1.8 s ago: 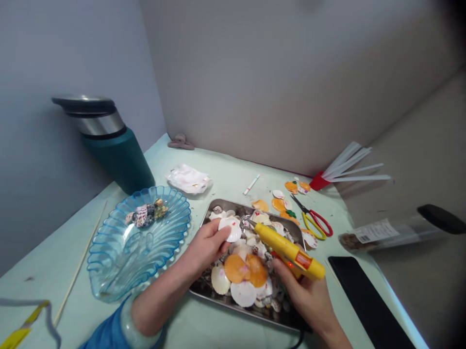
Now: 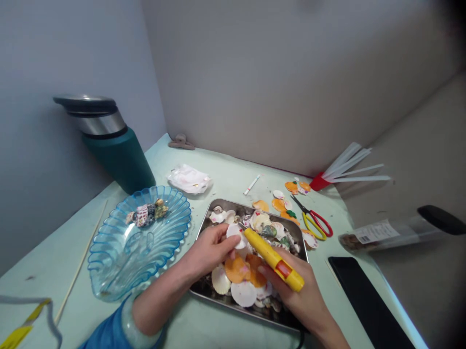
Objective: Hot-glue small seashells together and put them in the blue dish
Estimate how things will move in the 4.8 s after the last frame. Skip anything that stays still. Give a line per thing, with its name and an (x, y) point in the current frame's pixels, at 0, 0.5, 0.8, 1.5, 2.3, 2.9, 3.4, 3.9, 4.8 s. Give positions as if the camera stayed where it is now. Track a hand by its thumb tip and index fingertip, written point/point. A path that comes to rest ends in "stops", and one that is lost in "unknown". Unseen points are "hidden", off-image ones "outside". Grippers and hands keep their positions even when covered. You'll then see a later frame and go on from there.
yellow hot glue gun: (273, 260) (287, 257) (277, 259) (276, 260) (276, 260) (282, 258) (283, 259) (280, 258) (278, 260)
white scallop shell piece with red spot: (236, 237) (231, 228) (235, 236) (236, 238) (235, 235) (232, 231) (233, 234) stops
left hand: (246, 236)/(238, 246) (237, 228)/(231, 240) (241, 235)/(235, 247) (245, 237)/(236, 250) (242, 233)/(232, 249) (237, 229)/(227, 243) (240, 231)/(229, 246) (244, 236)/(235, 247) (240, 235)/(231, 247)
right hand: (262, 266)/(259, 257) (269, 264)/(269, 260) (265, 267)/(264, 259) (265, 267)/(261, 261) (265, 266)/(263, 261) (268, 267)/(266, 263) (268, 268)/(266, 261) (266, 268)/(264, 262) (265, 267)/(264, 265)

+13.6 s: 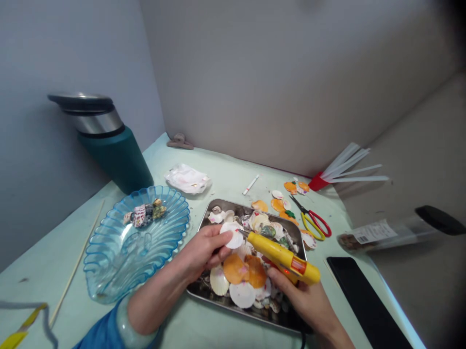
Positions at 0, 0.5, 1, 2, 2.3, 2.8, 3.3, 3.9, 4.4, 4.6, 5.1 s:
yellow hot glue gun: (284, 258) (286, 257) (284, 256) (283, 258) (283, 257) (283, 257) (283, 258) (296, 241) (271, 210) (265, 212) (291, 213)
left hand: (236, 232)/(228, 246) (241, 236)/(231, 249) (245, 236)/(231, 250) (248, 239)/(234, 252) (243, 233)/(232, 247) (243, 232)/(232, 245) (245, 237)/(232, 250) (239, 233)/(226, 244) stops
right hand: (268, 269)/(264, 257) (269, 267)/(266, 258) (268, 267)/(264, 259) (267, 266)/(264, 256) (268, 267)/(264, 256) (267, 267)/(264, 257) (267, 267)/(262, 256) (278, 247)/(277, 240) (264, 221)/(267, 219) (261, 223)/(265, 221) (269, 224)/(274, 220)

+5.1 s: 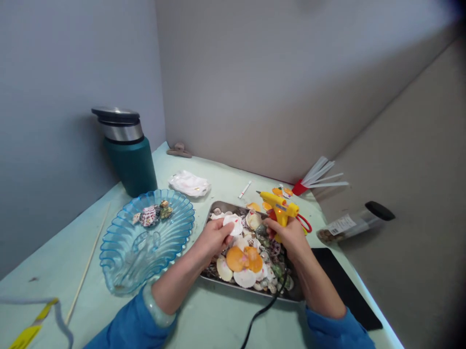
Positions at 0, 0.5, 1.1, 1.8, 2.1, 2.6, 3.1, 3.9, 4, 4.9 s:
yellow hot glue gun: (281, 208) (278, 214) (270, 215) (270, 216) (271, 216) (267, 219) stops
right hand: (265, 218)/(268, 216) (257, 219)/(261, 220) (251, 219)/(256, 222) (249, 223)/(255, 226) (250, 223)/(257, 228) (251, 223)/(254, 228) (249, 222)/(253, 226) stops

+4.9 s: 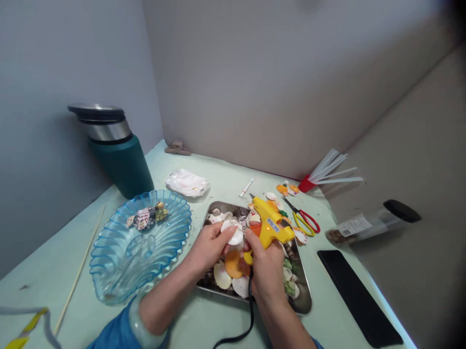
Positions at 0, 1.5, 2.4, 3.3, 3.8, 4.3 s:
yellow hot glue gun: (271, 223) (274, 242) (266, 246) stops
right hand: (247, 227)/(252, 227) (261, 253)/(261, 247) (257, 254)/(259, 256) stops

